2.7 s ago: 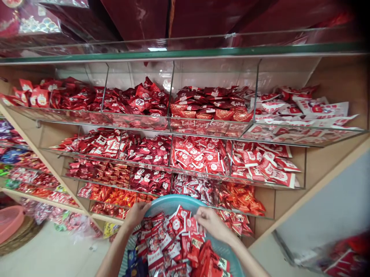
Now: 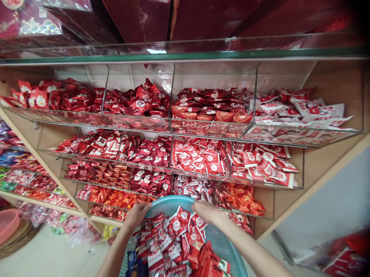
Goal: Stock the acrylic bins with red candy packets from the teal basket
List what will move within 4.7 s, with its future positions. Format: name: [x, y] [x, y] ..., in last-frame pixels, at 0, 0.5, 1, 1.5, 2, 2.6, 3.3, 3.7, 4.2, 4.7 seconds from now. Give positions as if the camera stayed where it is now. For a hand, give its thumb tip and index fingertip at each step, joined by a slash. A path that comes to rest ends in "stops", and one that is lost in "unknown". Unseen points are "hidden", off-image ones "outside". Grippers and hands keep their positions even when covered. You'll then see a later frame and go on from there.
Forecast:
teal plastic basket: hidden [179, 241] [179, 237] [180, 236] [180, 236] [178, 246] [178, 239] [178, 234] stops
red and white candy packet: hidden hidden hidden [180, 158] [183, 158] [182, 199] [176, 219] hidden hidden hidden
right hand: [200, 210]/[195, 214] [194, 239]/[189, 235] [190, 231]/[187, 220] [172, 164]/[178, 164] [181, 157]/[182, 161] [190, 201]/[193, 209] [186, 220]/[177, 219] [179, 211]/[175, 211] [184, 146]/[189, 156] [192, 148]/[191, 153]

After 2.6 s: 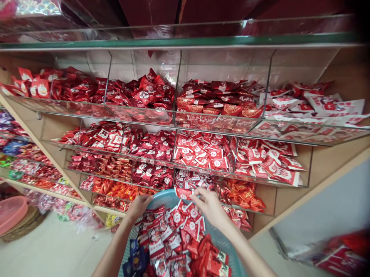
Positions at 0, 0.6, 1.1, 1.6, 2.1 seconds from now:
teal plastic basket: [178, 237] [179, 230] [179, 225] stops
red and white candy packet: [184, 193] [177, 212] hidden hidden hidden
right hand: [192, 195]/[195, 203] [186, 213]/[178, 212] [180, 204]/[177, 204] [188, 140]/[192, 151] [196, 143]/[195, 148]

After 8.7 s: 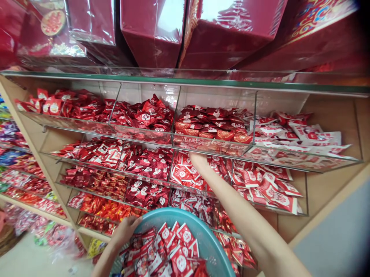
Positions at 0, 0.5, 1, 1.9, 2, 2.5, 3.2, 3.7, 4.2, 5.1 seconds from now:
teal plastic basket: [173, 247] [173, 249] [173, 249] [174, 251] [174, 252] [172, 255] [172, 262] [173, 262] [173, 254] [172, 253]
red and white candy packet: hidden hidden hidden hidden hidden [213, 171] [204, 190] [197, 239] hidden hidden
right hand: [184, 151]/[183, 149] [192, 170]/[188, 165] [206, 167]/[198, 161] [201, 172]/[203, 180] [203, 172]/[204, 177] [209, 169]/[211, 170] [214, 185]/[213, 188] [200, 229]/[197, 234] [186, 223]/[185, 225] [189, 164]/[190, 172]

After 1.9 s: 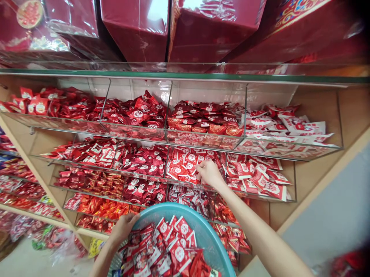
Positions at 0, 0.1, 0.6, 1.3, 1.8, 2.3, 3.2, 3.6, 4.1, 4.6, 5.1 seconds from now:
teal plastic basket: [172, 245] [172, 245] [171, 248] [171, 254] [172, 254] [172, 247] [171, 246] [170, 254] [169, 257] [169, 254] [170, 245]
red and white candy packet: hidden hidden [207, 166] [199, 184] [195, 231] hidden hidden hidden hidden hidden hidden
red and white candy packet: hidden hidden hidden hidden hidden hidden [187, 165] [173, 187] [182, 228] hidden hidden
right hand: [196, 167]/[198, 174] [198, 167]/[199, 172] [203, 163]/[205, 165] [208, 178]/[207, 181] [197, 222]/[194, 226] [183, 216]/[182, 219] [184, 160]/[185, 167] [184, 183]/[187, 192] [180, 225]/[184, 235] [178, 228]/[184, 240] [200, 198]/[200, 207]

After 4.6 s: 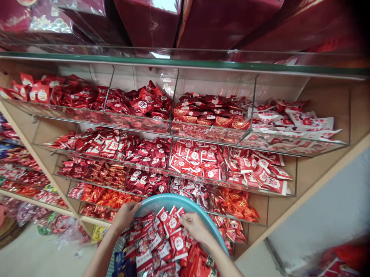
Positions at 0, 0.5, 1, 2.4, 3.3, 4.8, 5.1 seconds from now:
teal plastic basket: [170, 240] [170, 232] [170, 230] [171, 239] [171, 233] [170, 236] [170, 238]
red and white candy packet: hidden hidden [211, 172] [172, 210] hidden hidden hidden
red and white candy packet: hidden hidden hidden hidden [179, 163] [182, 162] [169, 198]
right hand: [179, 217]/[184, 228] [202, 188]/[201, 197] [217, 173]/[211, 168] [178, 208]/[181, 211] [186, 167]/[178, 155] [176, 173]/[175, 149] [167, 209]/[164, 189]

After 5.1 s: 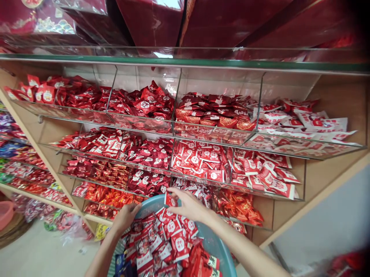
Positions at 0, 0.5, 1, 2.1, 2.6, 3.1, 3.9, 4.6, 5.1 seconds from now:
red and white candy packet: [171, 200] [162, 214] hidden hidden hidden hidden hidden hidden hidden
red and white candy packet: hidden hidden hidden [174, 192] [181, 213] hidden hidden hidden hidden
red and white candy packet: hidden hidden hidden hidden hidden hidden [225, 173] [191, 199] [191, 204]
right hand: [169, 211]/[166, 190] [161, 218]/[163, 201] [189, 170]/[187, 158] [177, 200]/[177, 179] [184, 219]/[181, 198] [187, 200]/[185, 189] [222, 177]/[223, 181] [200, 194]/[197, 196] [195, 194]/[193, 199]

